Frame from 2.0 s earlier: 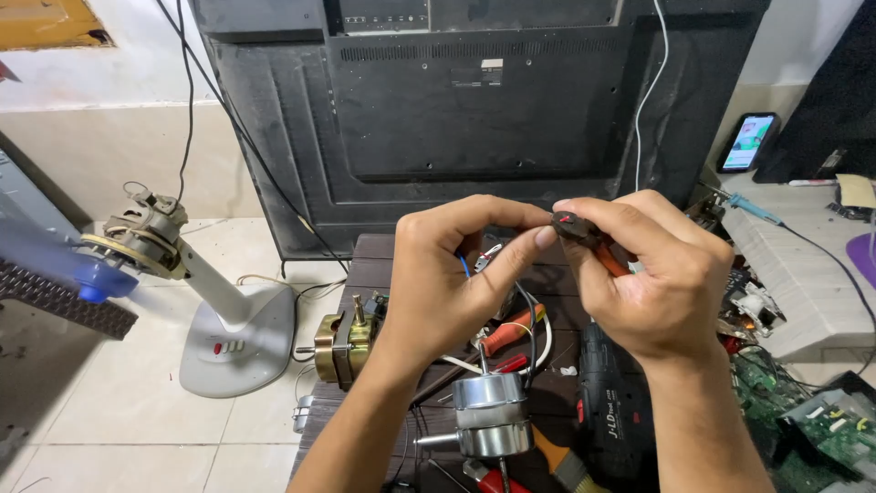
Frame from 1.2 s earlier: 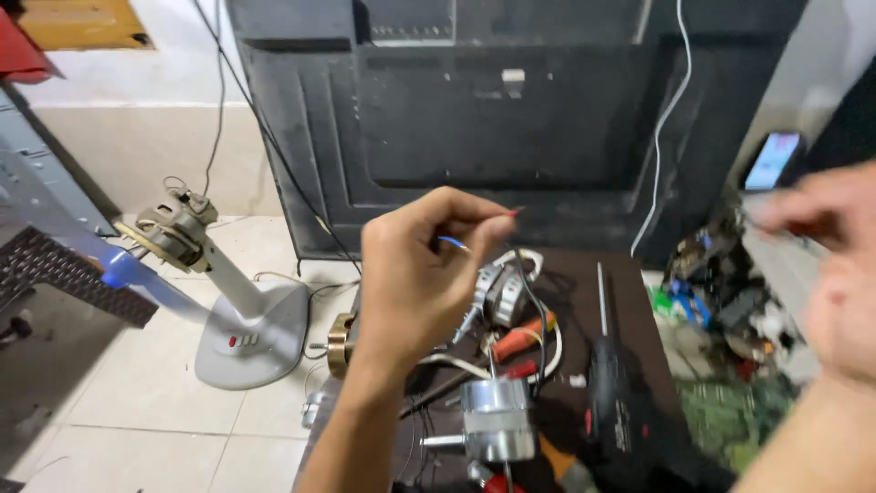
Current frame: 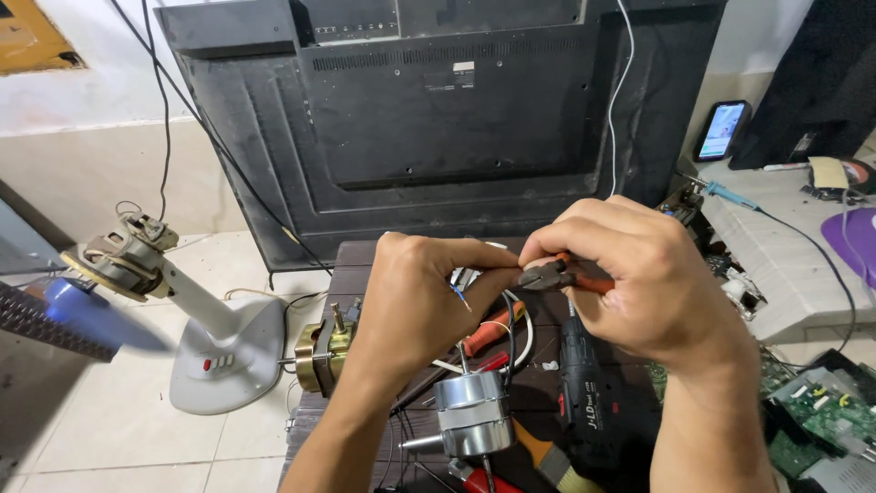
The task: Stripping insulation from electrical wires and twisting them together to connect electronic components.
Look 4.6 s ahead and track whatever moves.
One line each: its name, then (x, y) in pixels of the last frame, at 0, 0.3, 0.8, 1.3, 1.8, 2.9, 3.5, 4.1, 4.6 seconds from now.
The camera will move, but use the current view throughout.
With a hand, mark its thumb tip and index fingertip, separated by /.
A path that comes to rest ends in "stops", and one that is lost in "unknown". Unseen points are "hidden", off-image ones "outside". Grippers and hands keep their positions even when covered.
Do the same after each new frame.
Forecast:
orange-handled cutting pliers: (561, 277) (558, 275) (554, 263) (661, 216) (586, 251) (529, 308) (525, 322) stops
red and blue motor wires: (517, 270) (513, 266) (512, 255) (488, 233) (486, 232) (432, 193) (402, 238) (335, 410) (373, 417)
left hand: (507, 275)/(510, 260) (506, 273)/(501, 255) (504, 269)/(502, 248) (495, 250)/(479, 234) (498, 253)/(479, 233) (436, 212)/(435, 199) (400, 255)/(407, 238) (352, 403)/(357, 381) (376, 420)/(382, 400)
right hand: (546, 283)/(533, 262) (534, 270)/(527, 258) (552, 262)/(529, 245) (583, 230)/(579, 210) (526, 248)/(506, 217) (521, 280)/(538, 258) (496, 488)/(448, 466) (379, 434)/(398, 410) (427, 450)/(423, 444)

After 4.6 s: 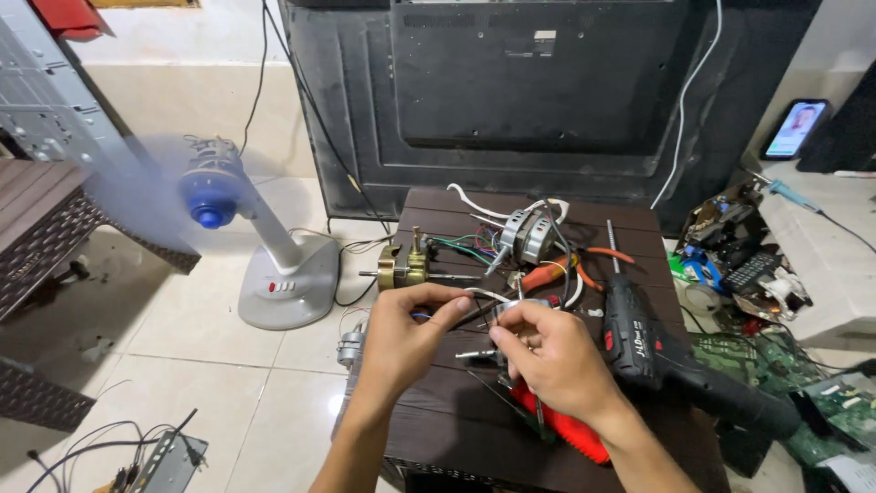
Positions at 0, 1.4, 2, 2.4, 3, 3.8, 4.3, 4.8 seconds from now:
red and blue motor wires: (458, 307) (525, 331) (523, 330) (522, 333) (521, 337) (524, 342) stops
left hand: (463, 307)/(466, 296) (526, 343)/(527, 329) (522, 342)/(524, 331) (521, 345)/(521, 336) (520, 349)/(521, 339) (520, 353)/(523, 345) (526, 356)/(526, 349) (523, 357)/(523, 356)
right hand: (500, 340)/(495, 337) (538, 353)/(534, 339) (531, 353)/(527, 343) (531, 355)/(529, 341) (535, 352)/(530, 333) (538, 351)/(534, 335) (546, 351)/(538, 338) (552, 353)/(539, 341)

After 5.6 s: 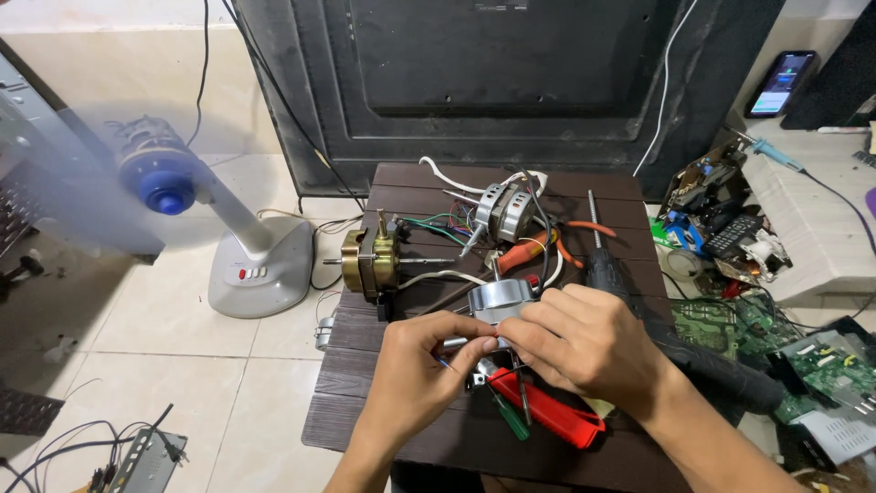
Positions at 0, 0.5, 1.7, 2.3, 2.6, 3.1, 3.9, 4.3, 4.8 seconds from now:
red and blue motor wires: (493, 334) (493, 335) (496, 345) (495, 344) (504, 357) (493, 337) (497, 336) (495, 333) (491, 331)
left hand: (487, 346)/(492, 333) (485, 343)/(488, 334) (483, 350)/(486, 339) (486, 353)/(489, 342) (490, 368)/(500, 353) (485, 345)/(487, 330) stops
right hand: (512, 338)/(506, 324) (519, 340)/(506, 328) (514, 349)/(509, 335) (513, 352)/(505, 340) (517, 361)/(510, 368) (512, 351)/(513, 335) (510, 350)/(504, 339) (501, 352)/(504, 331) (501, 350)/(502, 326)

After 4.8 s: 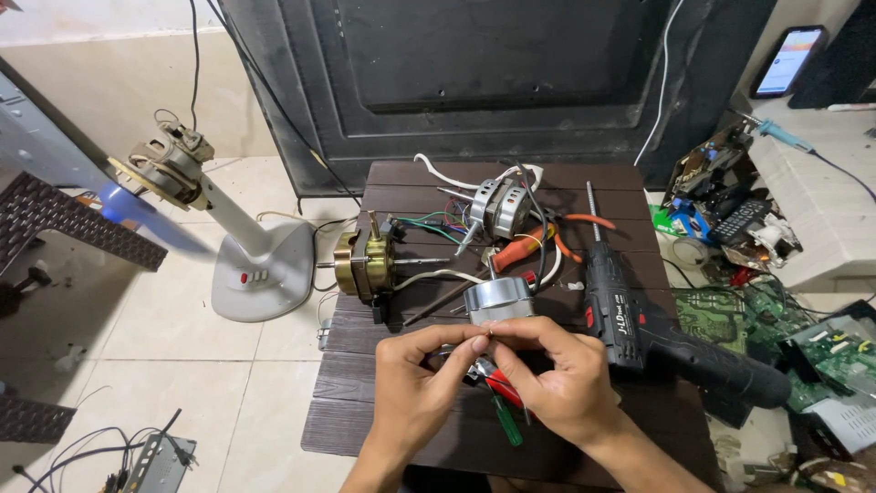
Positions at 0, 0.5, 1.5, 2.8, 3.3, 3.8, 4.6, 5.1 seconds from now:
red and blue motor wires: (485, 334) (483, 334) (446, 343) (431, 355) (432, 359) (436, 356) (441, 344) (451, 351)
left hand: (479, 345)/(484, 332) (479, 344)/(483, 334) (443, 353)/(448, 337) (423, 374)/(427, 360) (431, 377)/(430, 365) (432, 373)/(430, 364) (437, 357)/(437, 349) (450, 361)/(455, 350)
right hand: (496, 353)/(496, 329) (496, 353)/(492, 337) (471, 367)/(459, 333) (459, 375)/(443, 354) (460, 376)/(447, 356) (463, 373)/(448, 350) (467, 358)/(462, 352) (464, 371)/(471, 362)

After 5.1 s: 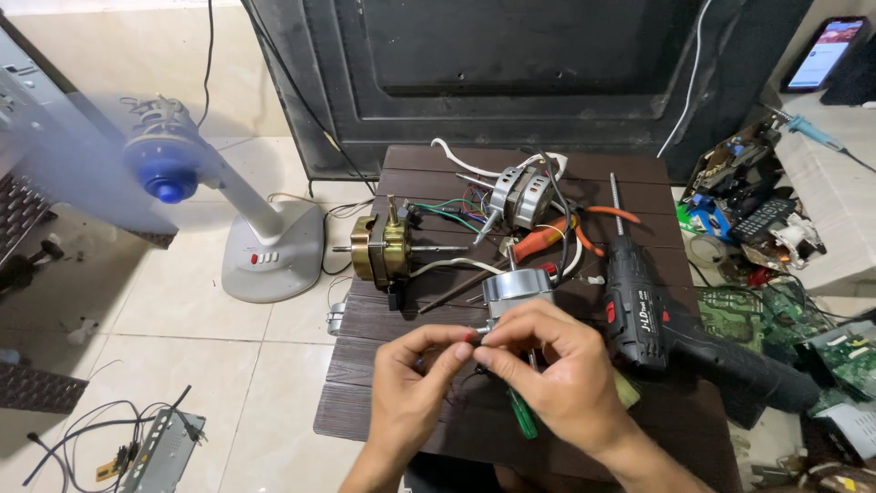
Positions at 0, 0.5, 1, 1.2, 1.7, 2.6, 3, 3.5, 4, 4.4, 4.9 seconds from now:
red and blue motor wires: (469, 340) (489, 354) (496, 353) (493, 349) (498, 344) (509, 274) (554, 144) (566, 79) (599, 83) (590, 24) (570, 40)
black capacitor with leads: (489, 371) (485, 380) (483, 387) (485, 379) (489, 382) (505, 354) hidden hidden hidden (601, 171) (660, 159)
left hand: (467, 350)/(472, 339) (490, 367)/(485, 361) (492, 359)/(491, 354) (489, 358)/(488, 352) (493, 353)/(492, 349) (503, 286)/(502, 283) (542, 151)/(547, 146) (561, 93)/(559, 96) (586, 87)/(585, 80) (581, 42)/(581, 37) (558, 61)/(568, 34)
right hand: (483, 360)/(491, 352) (507, 358)/(502, 340) (515, 353)/(504, 365) (523, 358)/(512, 332) (510, 348)/(514, 338) (522, 274)/(522, 265) (570, 139)/(564, 173) (586, 91)/(585, 72) (644, 55)/(613, 94) (586, 78)/(578, 65) (611, 77)/(612, 64)

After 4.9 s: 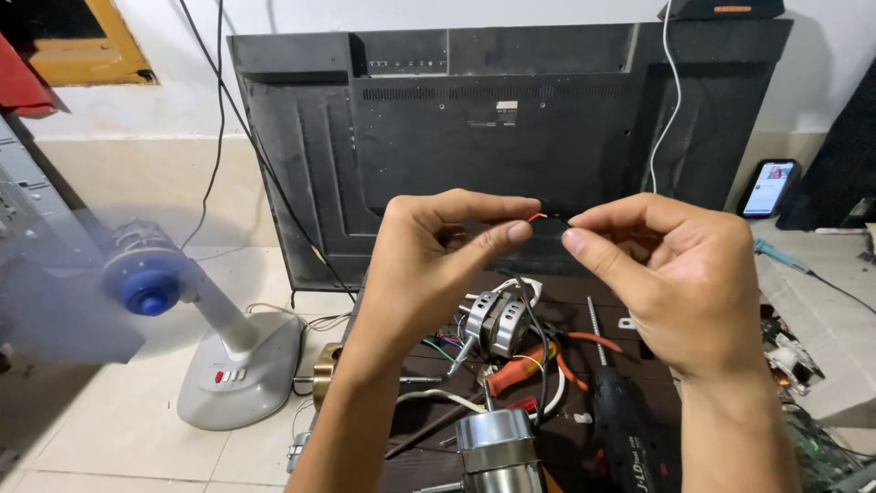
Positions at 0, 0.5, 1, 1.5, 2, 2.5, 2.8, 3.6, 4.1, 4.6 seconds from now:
red and blue motor wires: (535, 218) (550, 221) (554, 233) (558, 236) (556, 236) (555, 234) (548, 241) (546, 247) (551, 255) (554, 259)
black capacitor with leads: (634, 326) (588, 340) (617, 331) (613, 332) (606, 335) (600, 339) (594, 338) (596, 361) (622, 356) (639, 372)
left hand: (525, 236)/(533, 212) (543, 237)/(545, 226) (551, 257)/(552, 212) (558, 256)/(563, 216) (554, 255)/(561, 229) (544, 245)/(547, 234) (533, 250)/(538, 235) (535, 259)/(534, 256) (536, 268)/(539, 261) (538, 276)/(542, 264)
right hand: (578, 244)/(578, 232) (568, 240)/(573, 233) (572, 242)/(572, 224) (576, 243)/(571, 230) (575, 247)/(566, 237) (575, 244)/(565, 244) (563, 257)/(563, 214) (564, 258)/(570, 239) (570, 270)/(575, 245) (572, 269)/(577, 255)

